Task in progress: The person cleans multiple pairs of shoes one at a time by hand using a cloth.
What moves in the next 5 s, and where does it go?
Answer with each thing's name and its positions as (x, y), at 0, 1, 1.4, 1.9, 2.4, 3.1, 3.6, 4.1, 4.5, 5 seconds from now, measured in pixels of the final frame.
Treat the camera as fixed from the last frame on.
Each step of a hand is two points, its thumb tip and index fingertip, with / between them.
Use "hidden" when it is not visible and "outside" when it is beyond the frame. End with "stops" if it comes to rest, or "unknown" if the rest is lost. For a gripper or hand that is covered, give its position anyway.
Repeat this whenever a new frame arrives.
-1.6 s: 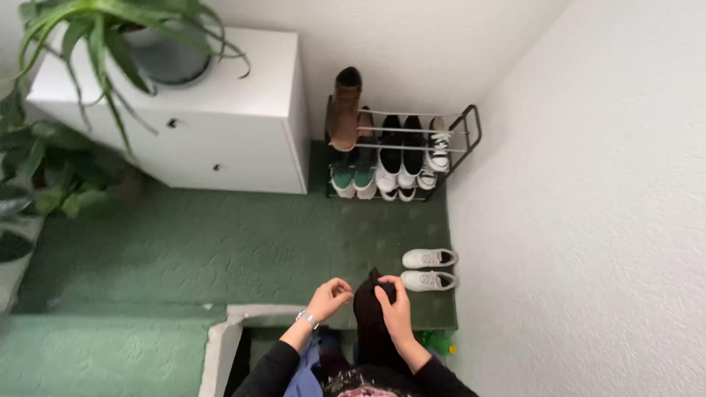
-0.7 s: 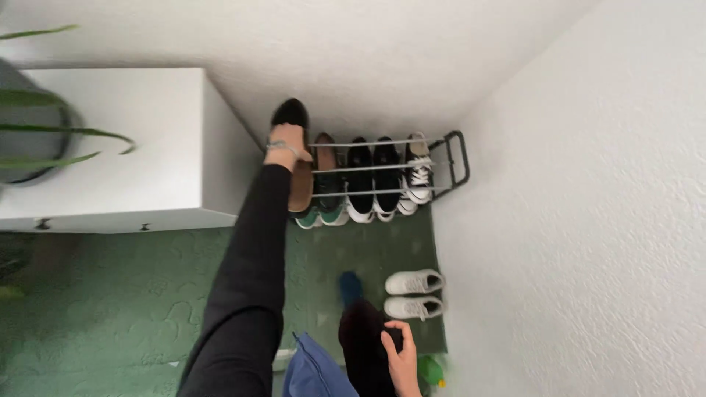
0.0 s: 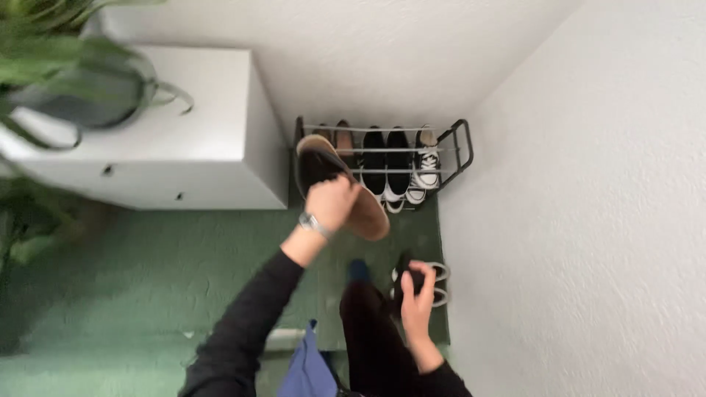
black cloth: (407, 279) outside outside outside outside outside outside outside outside outside
brown leather boot: (342, 190) outside outside outside outside outside outside outside outside outside
left hand: (356, 189)/(348, 194) outside outside outside outside outside outside outside outside outside
right hand: (408, 275)/(412, 267) outside outside outside outside outside outside outside outside outside

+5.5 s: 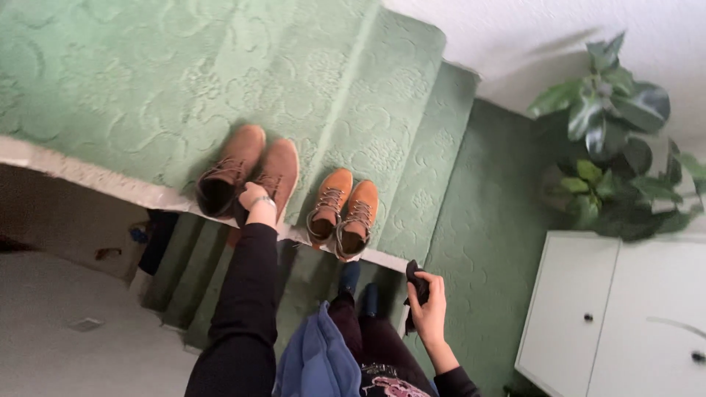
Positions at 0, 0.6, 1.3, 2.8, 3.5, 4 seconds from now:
black cloth: (417, 287) (485, 359) outside outside outside outside
brown leather boot: (272, 182) (298, 206) stops
left hand: (245, 184)/(250, 194) (368, 268)/(365, 268) (437, 394)/(426, 389) outside outside outside
right hand: (410, 285)/(417, 276) (486, 347)/(495, 344) outside outside outside outside

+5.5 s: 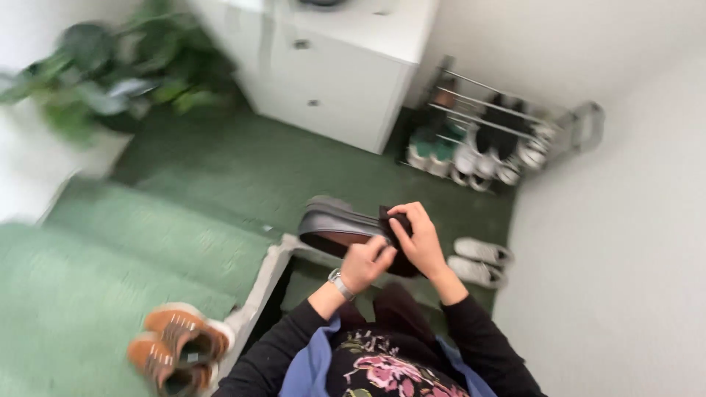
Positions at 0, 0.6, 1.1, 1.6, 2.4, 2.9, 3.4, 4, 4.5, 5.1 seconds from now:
black cloth: (397, 225) (393, 261) (377, 298) (298, 251) (280, 252) (297, 252) (294, 253) (317, 260) (396, 279) (466, 271)
black leather loafer: (351, 234) (343, 314) (349, 327) (279, 331) (209, 256) (193, 266) (190, 267) (200, 266) stops
left hand: (393, 251)/(384, 256) (337, 280)/(342, 290) (325, 296)/(334, 307) (294, 283)/(303, 291) (210, 266)/(219, 267) (197, 273)/(198, 272) (215, 272)/(215, 271) (280, 341)/(284, 341) (312, 371)/(320, 377) (332, 277)/(335, 282)
right hand: (392, 220)/(390, 213) (390, 272)/(387, 263) (369, 299)/(366, 295) (311, 260)/(297, 260) (283, 257)/(279, 253) (296, 257)/(295, 254) (293, 255)/(292, 253) (313, 259)/(310, 254) (392, 280)/(389, 273) (467, 261)/(465, 257)

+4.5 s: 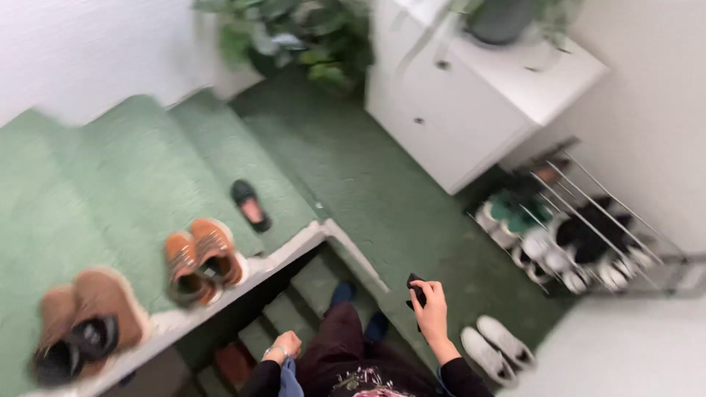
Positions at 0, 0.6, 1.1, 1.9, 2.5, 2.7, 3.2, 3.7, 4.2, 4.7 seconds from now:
black cloth: (416, 292) (485, 318) (489, 278) (536, 252) (525, 258) (529, 270) (541, 303) (487, 273) (463, 284) (439, 296)
black leather loafer: (537, 180) (537, 180) (537, 180) (554, 149) (522, 208) (515, 229) (501, 260) (447, 235) (415, 237) (415, 280)
left hand: (296, 342)/(301, 351) (353, 270)/(353, 276) (454, 253)/(449, 247) (569, 166)/(603, 132) (539, 220)/(541, 211) (534, 243)/(533, 232) (522, 284)/(515, 265) (472, 274)/(456, 269) (452, 254)/(436, 255) (427, 275)/(435, 287)
right hand: (412, 291)/(412, 284) (490, 309)/(489, 305) (495, 275)/(493, 271) (539, 247)/(532, 247) (530, 256)/(524, 254) (535, 269)/(530, 266) (537, 300)/(547, 295) (479, 275)/(487, 265) (443, 292)/(461, 278) (429, 309)/(434, 293)

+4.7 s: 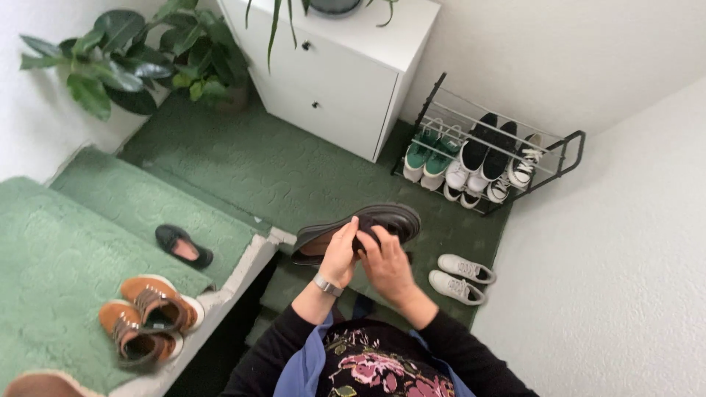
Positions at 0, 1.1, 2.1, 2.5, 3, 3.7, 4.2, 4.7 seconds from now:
black cloth: (367, 230) (367, 245) (225, 180) (237, 244) (248, 234) (265, 232) (271, 233) (274, 234)
black leather loafer: (355, 233) (346, 235) (211, 181) (172, 178) (193, 201) (197, 223) (196, 221) (203, 229)
left hand: (356, 219)/(367, 228) (327, 225)/(336, 218) (202, 188)/(220, 180) (161, 185)/(173, 184) (196, 201)/(194, 206) (192, 220)/(194, 235) (189, 222)/(191, 220) (228, 250)/(235, 254)
right hand: (364, 246)/(361, 229) (364, 258)/(361, 251) (223, 191)/(219, 181) (234, 248)/(229, 240) (244, 237)/(243, 233) (264, 236)/(263, 232) (269, 237)/(269, 233) (272, 238)/(273, 234)

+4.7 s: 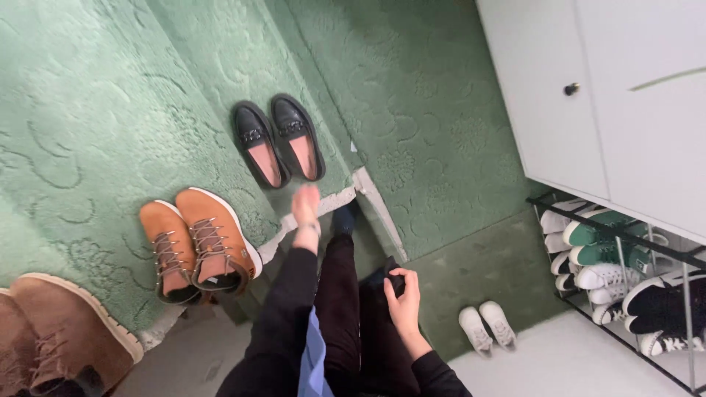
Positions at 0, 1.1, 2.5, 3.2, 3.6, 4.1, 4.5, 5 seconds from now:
black cloth: (394, 279) outside (573, 394) (616, 384) (599, 383) outside outside outside
black sneaker with white sole: (665, 296) (665, 296) (665, 296) (663, 248) (579, 258) (512, 287) (462, 316) (459, 311)
left hand: (308, 189)/(311, 195) (423, 343)/(429, 338) (632, 316)/(648, 296) outside (633, 293)/(653, 282) (591, 317)/(569, 307) (533, 365)/(507, 353) (490, 383)/(480, 365)
right hand: (389, 282)/(393, 277) outside outside/(578, 380) (622, 391)/(612, 376) (605, 391)/(598, 374) outside outside outside

